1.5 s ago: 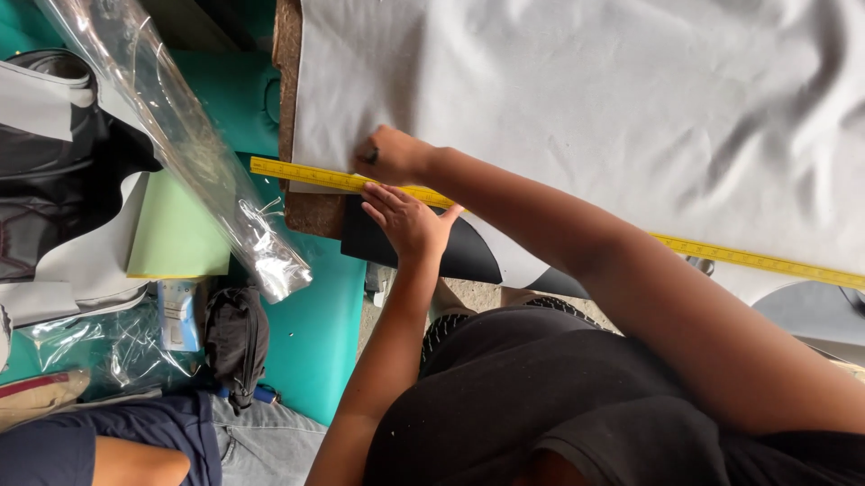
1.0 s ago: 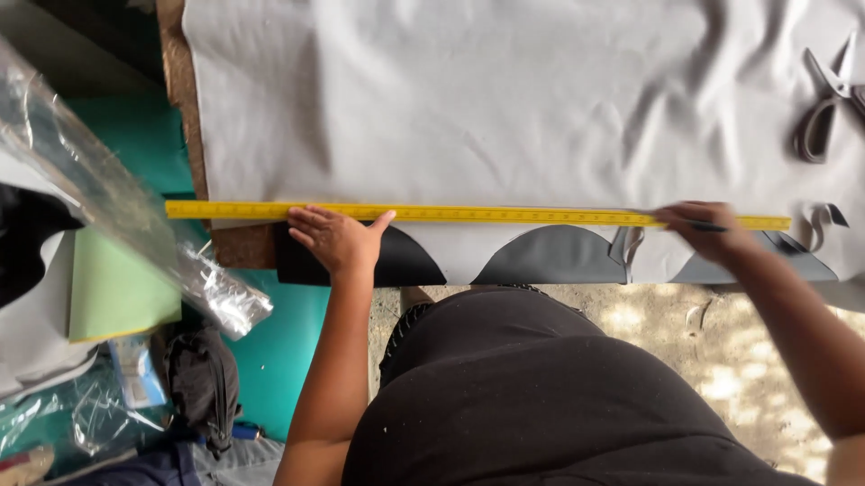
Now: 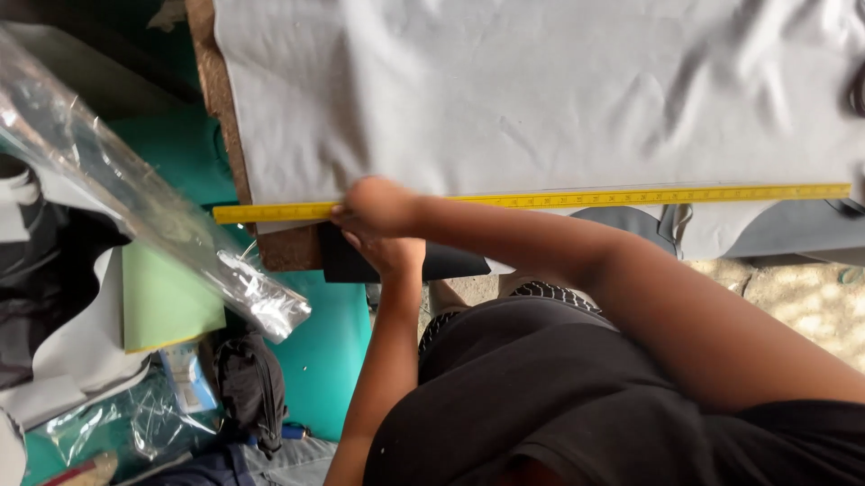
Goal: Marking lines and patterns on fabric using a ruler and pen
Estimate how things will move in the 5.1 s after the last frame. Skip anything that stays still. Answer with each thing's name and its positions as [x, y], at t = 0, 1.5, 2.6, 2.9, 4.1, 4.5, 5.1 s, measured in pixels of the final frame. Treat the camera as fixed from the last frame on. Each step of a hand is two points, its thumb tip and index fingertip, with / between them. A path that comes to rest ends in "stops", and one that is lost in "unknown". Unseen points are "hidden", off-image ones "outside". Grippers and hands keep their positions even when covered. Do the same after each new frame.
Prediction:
long yellow ruler: [532, 201] [383, 209] [404, 185] [399, 191] [415, 203] [416, 224] [386, 231]
black pen: hidden [603, 224] [543, 170] [547, 173] [566, 167] [574, 158] [569, 176]
left hand: [410, 215]/[367, 203] [388, 190]/[394, 202] [373, 286]/[381, 296] [379, 290]/[389, 291] [382, 292]/[389, 306] [379, 317]/[386, 333] [366, 334]/[376, 348]
right hand: [338, 221]/[354, 218] [596, 211]/[586, 194] [511, 181]/[510, 183] [517, 182]/[510, 182] [536, 172]/[537, 176] [551, 165]/[551, 171] [540, 179]/[538, 178]

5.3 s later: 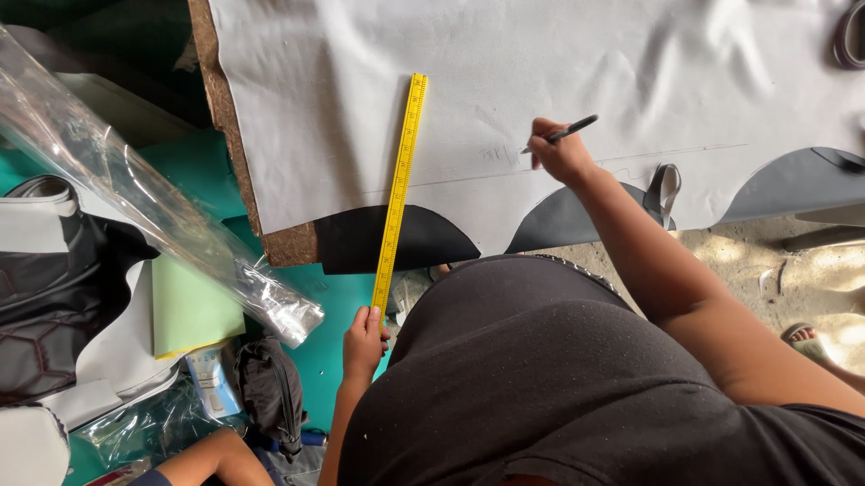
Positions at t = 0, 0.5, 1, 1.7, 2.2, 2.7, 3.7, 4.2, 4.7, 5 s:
long yellow ruler: [396, 209] [398, 202] [393, 201] [391, 203] [391, 199] [393, 198] [360, 296] [152, 216] [346, 167] [399, 242]
black pen: [561, 134] [619, 103] [680, 108] [562, 148] [592, 141] [594, 139] [492, 217] [438, 273] [587, 200] [543, 166]
left hand: [375, 309]/[385, 325] [373, 306]/[378, 324] [368, 301]/[376, 317] [364, 300]/[372, 317] [362, 299]/[370, 319] [364, 298]/[371, 321] [381, 291]/[367, 301] outside [333, 267]/[344, 281] [392, 335]/[397, 344]
right hand: [531, 144]/[528, 149] [593, 116]/[589, 123] [652, 115]/[649, 119] [530, 155]/[526, 160] [556, 146]/[552, 151] [562, 148]/[562, 154] [449, 228]/[448, 200] [388, 269]/[384, 248] [547, 160]/[533, 151] [496, 141]/[482, 143]

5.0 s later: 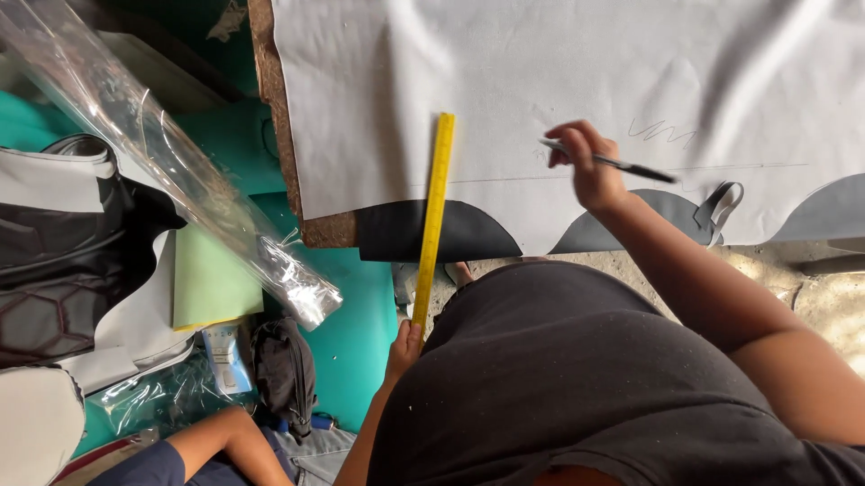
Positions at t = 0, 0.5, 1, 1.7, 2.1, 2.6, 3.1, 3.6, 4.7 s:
long yellow ruler: [432, 229] [437, 199] [440, 193] [440, 187] [439, 186] [421, 105] [429, 90] [427, 84] [428, 79]
black pen: [611, 162] [513, 138] [519, 124] [469, 40] [458, 31] outside [524, 0] outside outside
left hand: [419, 323]/[421, 333] [428, 300]/[429, 310] [441, 285]/[443, 294] [442, 284]/[446, 295] [438, 280]/[442, 291] [419, 132]/[429, 149] [425, 110]/[438, 125] [425, 117]/[439, 134] [425, 113]/[441, 133]
right hand: [565, 132]/[546, 134] [481, 128]/[473, 120] [492, 115]/[488, 104] [448, 53]/[447, 57] [447, 40]/[449, 46] outside outside outside outside

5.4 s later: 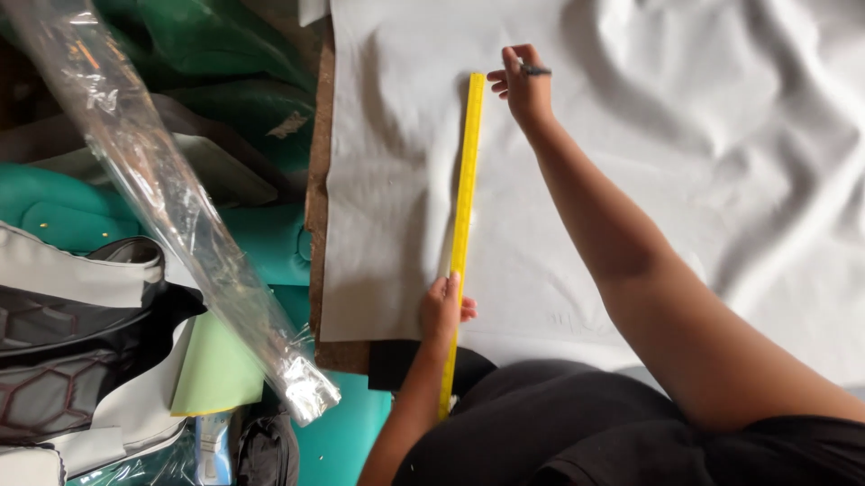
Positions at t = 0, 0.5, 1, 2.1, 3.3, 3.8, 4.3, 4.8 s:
long yellow ruler: [461, 246] [649, 320] outside [760, 392] [729, 397] [723, 360] [724, 363] [722, 326]
black pen: [530, 70] [678, 384] outside outside outside [809, 244] [802, 247] outside
left hand: [454, 272]/[465, 290] [730, 284]/[704, 290] outside [723, 365]/[742, 323] [731, 319]/[745, 276] [723, 316]/[737, 274] [717, 310]/[724, 264] [725, 248]/[757, 200]
right hand: [507, 56]/[505, 62] [652, 356]/[653, 329] outside outside outside [763, 233]/[758, 234] [793, 242]/[794, 233] [697, 456]/[691, 469]

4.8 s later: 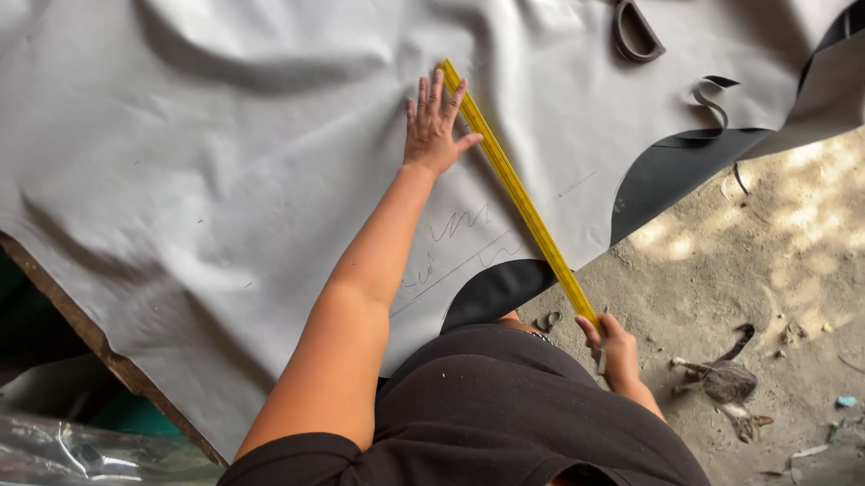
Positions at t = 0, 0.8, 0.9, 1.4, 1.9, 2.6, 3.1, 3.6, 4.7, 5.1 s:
long yellow ruler: [523, 203] [472, 146] [472, 147] [461, 130] [478, 159] [465, 136] [464, 132] [444, 225] [410, 242] [411, 239]
black pen: [601, 354] [566, 305] [566, 301] [562, 294] [538, 90] outside outside [615, 314] [499, 210] [639, 137]
left hand: [480, 135]/[462, 81] [465, 132]/[443, 92] [470, 141]/[443, 93] [469, 139]/[439, 89] [471, 143]/[438, 89] [469, 141]/[439, 88] [469, 137]/[436, 84] [404, 202]/[373, 180] [185, 388]/[153, 400] [182, 391]/[154, 409]
right hand: [579, 318]/[587, 327] [555, 291]/[555, 276] [553, 289]/[552, 273] [548, 283]/[548, 267] [499, 80]/[499, 77] outside outside [583, 325]/[608, 290] [485, 193]/[479, 179] [588, 135]/[575, 134]

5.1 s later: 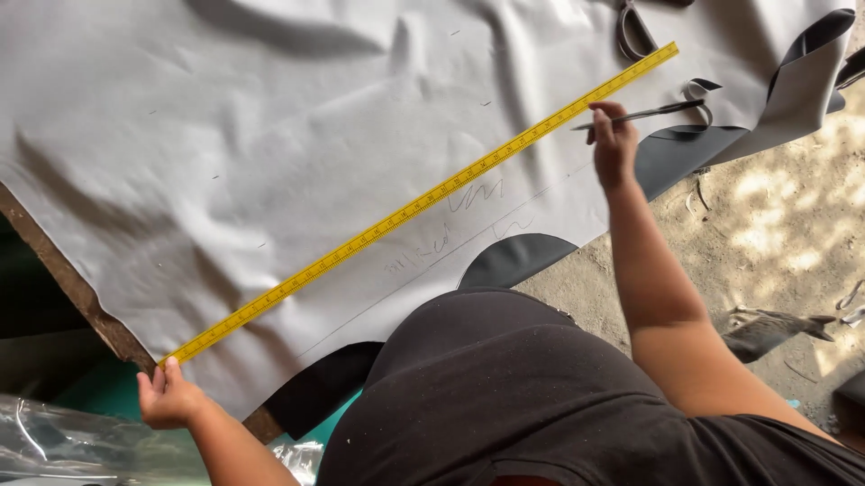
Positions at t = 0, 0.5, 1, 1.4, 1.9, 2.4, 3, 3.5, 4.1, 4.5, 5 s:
long yellow ruler: [426, 201] [426, 198] [384, 137] [323, 61] [327, 45] [340, 73] [296, 29] [303, 26] [297, 30] [282, 33] [298, 24]
black pen: [641, 113] [617, 95] [544, 80] outside outside outside outside outside [447, 5] outside [100, 107]
left hand: [169, 355]/[135, 374] [168, 355]/[139, 369] [106, 286]/[78, 287] [70, 215]/[44, 214] [58, 218]/[19, 221] [55, 217]/[19, 221] [170, 129]/[97, 151] [168, 121]/[82, 149] [169, 121]/[89, 149] [172, 111]/[84, 148] [173, 138]/[92, 146]
right hand: [595, 110]/[583, 111] [585, 103]/[581, 118] [526, 64]/[528, 48] outside outside outside outside outside outside outside [77, 114]/[87, 122]

